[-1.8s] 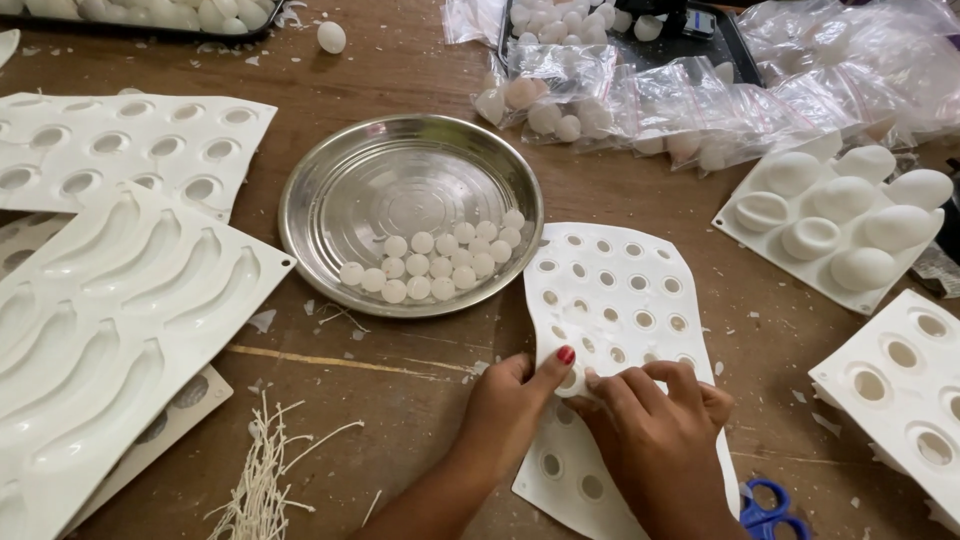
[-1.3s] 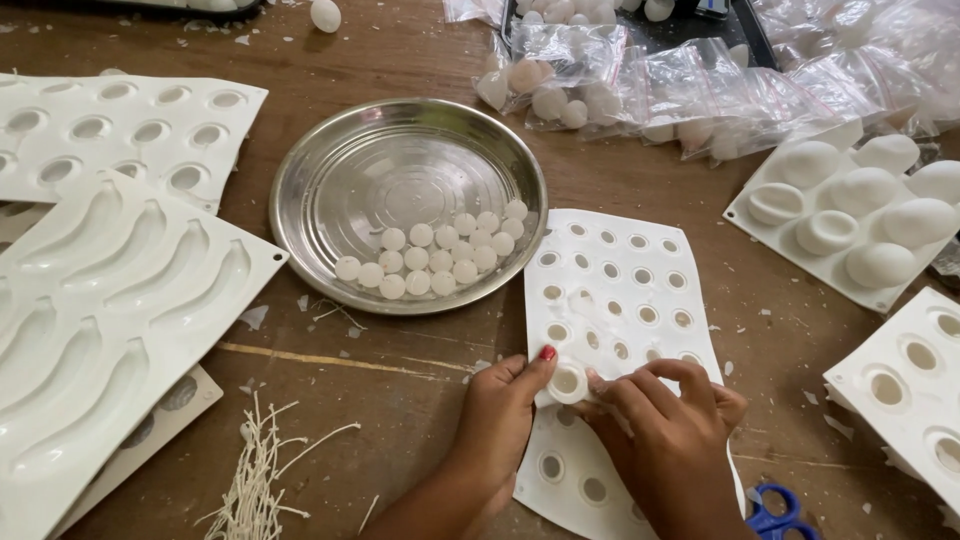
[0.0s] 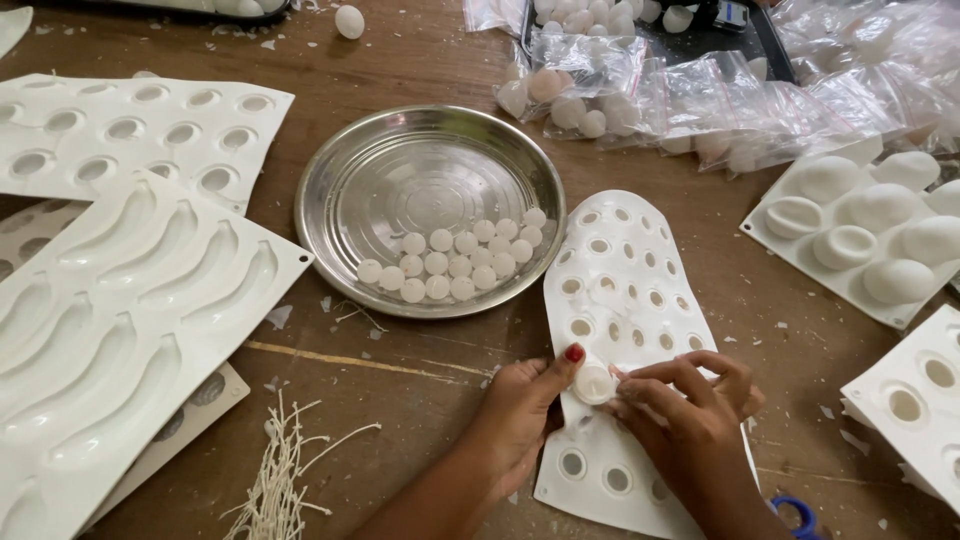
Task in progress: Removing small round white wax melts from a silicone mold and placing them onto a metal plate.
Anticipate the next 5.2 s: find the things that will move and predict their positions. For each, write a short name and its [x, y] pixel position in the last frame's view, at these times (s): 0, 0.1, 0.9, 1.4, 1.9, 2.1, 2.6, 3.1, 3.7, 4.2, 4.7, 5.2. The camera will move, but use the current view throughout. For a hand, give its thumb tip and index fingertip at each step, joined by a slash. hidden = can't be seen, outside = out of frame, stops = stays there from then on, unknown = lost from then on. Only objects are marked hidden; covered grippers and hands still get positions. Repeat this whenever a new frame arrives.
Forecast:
white silicone mold with small round cavities: [638, 357] [639, 361] [647, 373] [648, 375] [648, 373] [648, 374] [647, 373] [649, 374] [652, 379] [661, 388] [659, 382] [652, 365]
small round white wax melt: [593, 384] [592, 380] [594, 384] [601, 387] [603, 386] [603, 388] [607, 389] [610, 387] [690, 352] [683, 323] [451, 210] [393, 248]
left hand: [573, 349]/[590, 375] [575, 346]/[590, 375] [583, 353]/[586, 385] [586, 354]/[587, 389] [590, 354]/[590, 390] [592, 356]/[591, 391] [597, 355]/[592, 391] [599, 355]/[591, 392] [600, 360]/[584, 398] [606, 391]/[570, 401] [612, 397]/[576, 397] [594, 390]/[587, 387]
right hand: [615, 411]/[625, 391] [612, 413]/[626, 391] [734, 338]/[732, 372] [658, 393]/[674, 347] [793, 372]/[779, 378] [790, 370]/[773, 375] [789, 405]/[767, 382] [689, 376]/[693, 367] [695, 343]/[671, 333] [711, 304]/[666, 312] [449, 219]/[452, 199] [398, 250]/[393, 237]

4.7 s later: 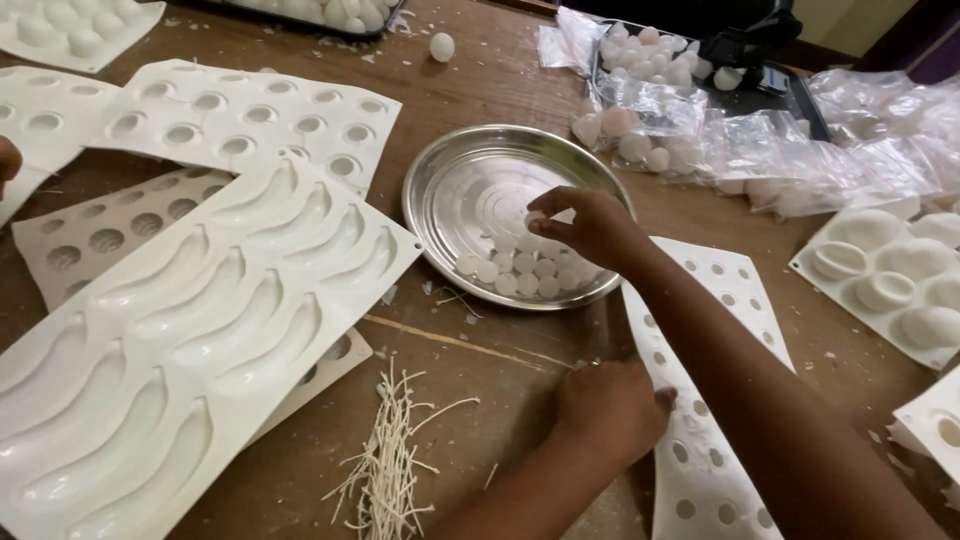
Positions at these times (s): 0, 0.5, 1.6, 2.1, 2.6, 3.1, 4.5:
small round white wax melt: [535, 220] [480, 249] stops
left hand: [671, 396]/[633, 396] [653, 389]/[642, 389] [688, 405]/[750, 366] [696, 409]/[713, 396] [700, 410]/[718, 388] [706, 414]/[711, 403] [698, 407]/[706, 381]
right hand: [531, 228]/[531, 212] [480, 251]/[474, 239] [682, 237]/[681, 217] [666, 241]/[663, 227] [661, 244]/[658, 230] [660, 246]/[656, 235] [677, 239]/[668, 238]

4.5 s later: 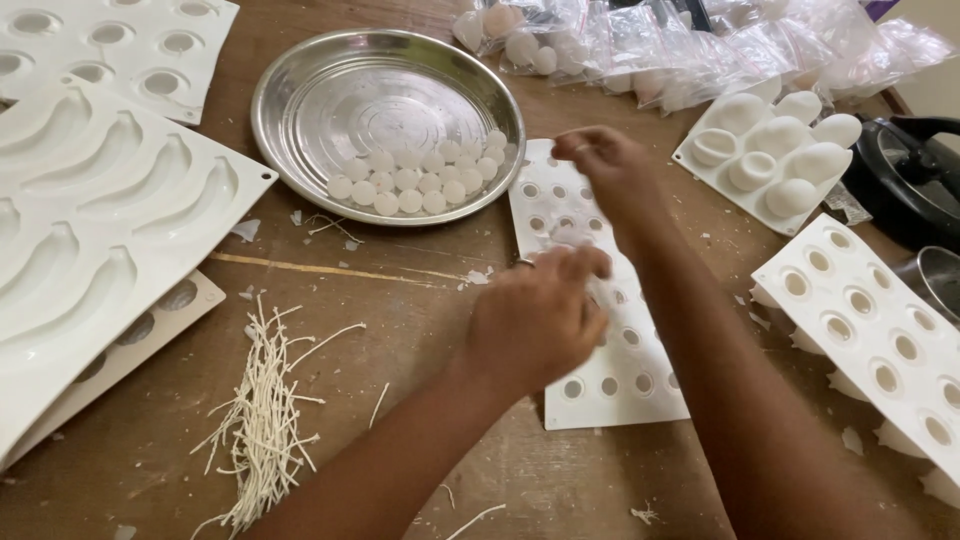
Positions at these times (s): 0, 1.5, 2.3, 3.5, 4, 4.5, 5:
white silicone mold with small round cavities: [598, 280] [612, 279] [624, 281] [607, 282] [617, 283] [615, 284] [609, 286]
blue-handled scissors: hidden [737, 384] [737, 384] [737, 384] [737, 384] [716, 392] [701, 398]
left hand: [590, 311]/[596, 285] [537, 270]/[494, 237] [551, 282]/[495, 247] [551, 295]/[524, 268] [583, 273]/[567, 286] [557, 273]/[542, 279] [577, 337]/[530, 270]
right hand: [567, 144]/[561, 146] [679, 283]/[678, 275] [695, 317]/[697, 308] [565, 329]/[583, 289] [581, 312]/[599, 284] [601, 338]/[588, 308] [719, 394]/[701, 356]

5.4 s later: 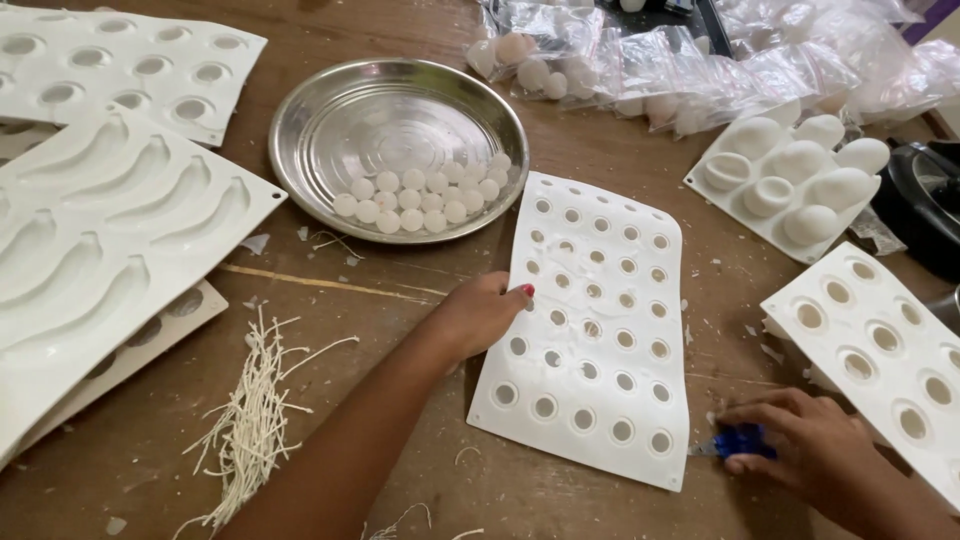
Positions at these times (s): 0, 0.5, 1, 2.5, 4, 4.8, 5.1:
blue-handled scissors: [723, 444] [701, 352] [632, 355] [611, 307] [571, 308] [585, 334] [623, 324]
left hand: [530, 295]/[524, 297] [526, 284]/[525, 299] [524, 285]/[520, 296] [518, 277]/[519, 304] [514, 277]/[510, 306] stops
right hand: [737, 467]/[730, 425] [722, 377]/[719, 350] [639, 372]/[642, 352] [618, 327]/[618, 312] [576, 333]/[574, 311] [587, 356]/[589, 339] [621, 342]/[628, 326]

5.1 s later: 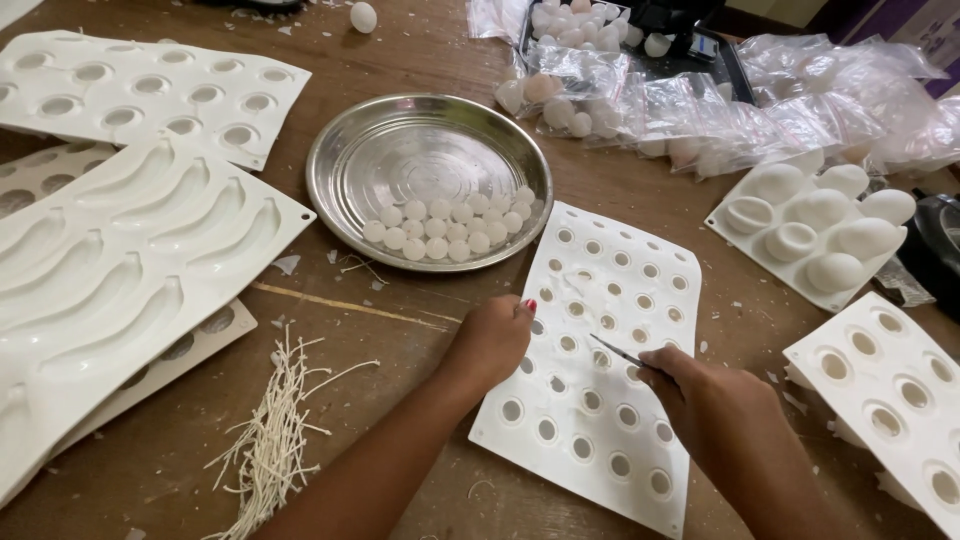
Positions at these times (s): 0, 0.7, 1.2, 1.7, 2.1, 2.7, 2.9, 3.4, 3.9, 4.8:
blue-handled scissors: [639, 361] [657, 363] [710, 343] [650, 366] [635, 351] [678, 321] [652, 359] [654, 346] [643, 335] [602, 381]
right hand: [636, 380]/[644, 364] [660, 376]/[671, 368] [718, 364]/[727, 356] [652, 377]/[660, 365] [638, 362]/[640, 345] [683, 337]/[686, 325] [655, 378]/[656, 355] [659, 366]/[656, 343] [653, 356]/[647, 338] [603, 405]/[606, 382]

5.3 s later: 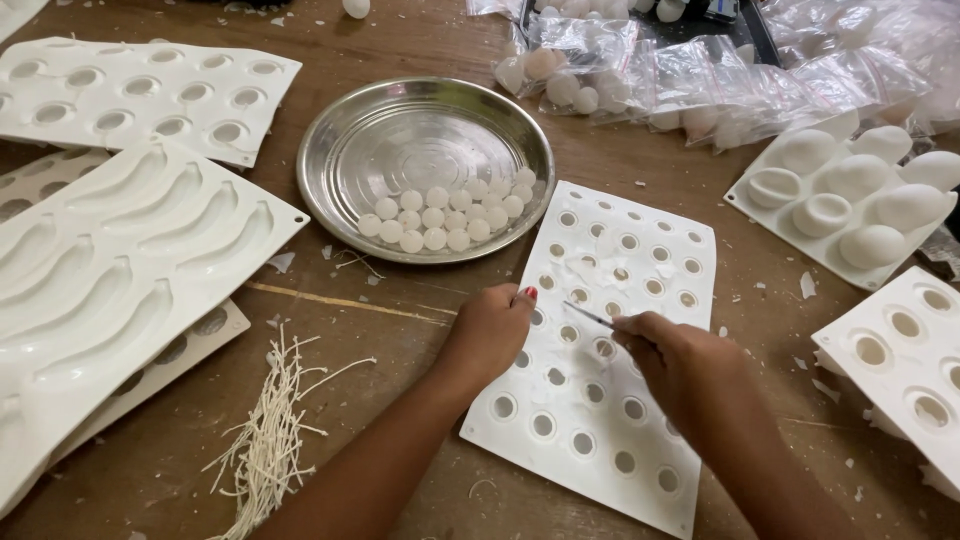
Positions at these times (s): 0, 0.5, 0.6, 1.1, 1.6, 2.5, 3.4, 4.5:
white silicone mold with small round cavities: [607, 333] [607, 334] [606, 333] [608, 332] [601, 327] [589, 267] [582, 303] [580, 336]
blue-handled scissors: [612, 326] [591, 411] [610, 382] [602, 360] [602, 368] [788, 293] [814, 275] [673, 308]
left hand: [531, 293]/[527, 324] [531, 290]/[526, 322] [529, 290]/[524, 323] [533, 289]/[532, 321] [530, 280]/[524, 316] [656, 164]/[620, 177] [541, 236]/[523, 264] [504, 307]/[499, 319]
right hand: [614, 338]/[615, 329] [603, 430]/[590, 407] [623, 396]/[617, 373] [624, 397]/[618, 365] [616, 400]/[617, 383] [797, 312]/[799, 293] [830, 291]/[832, 275] [696, 330]/[698, 314]

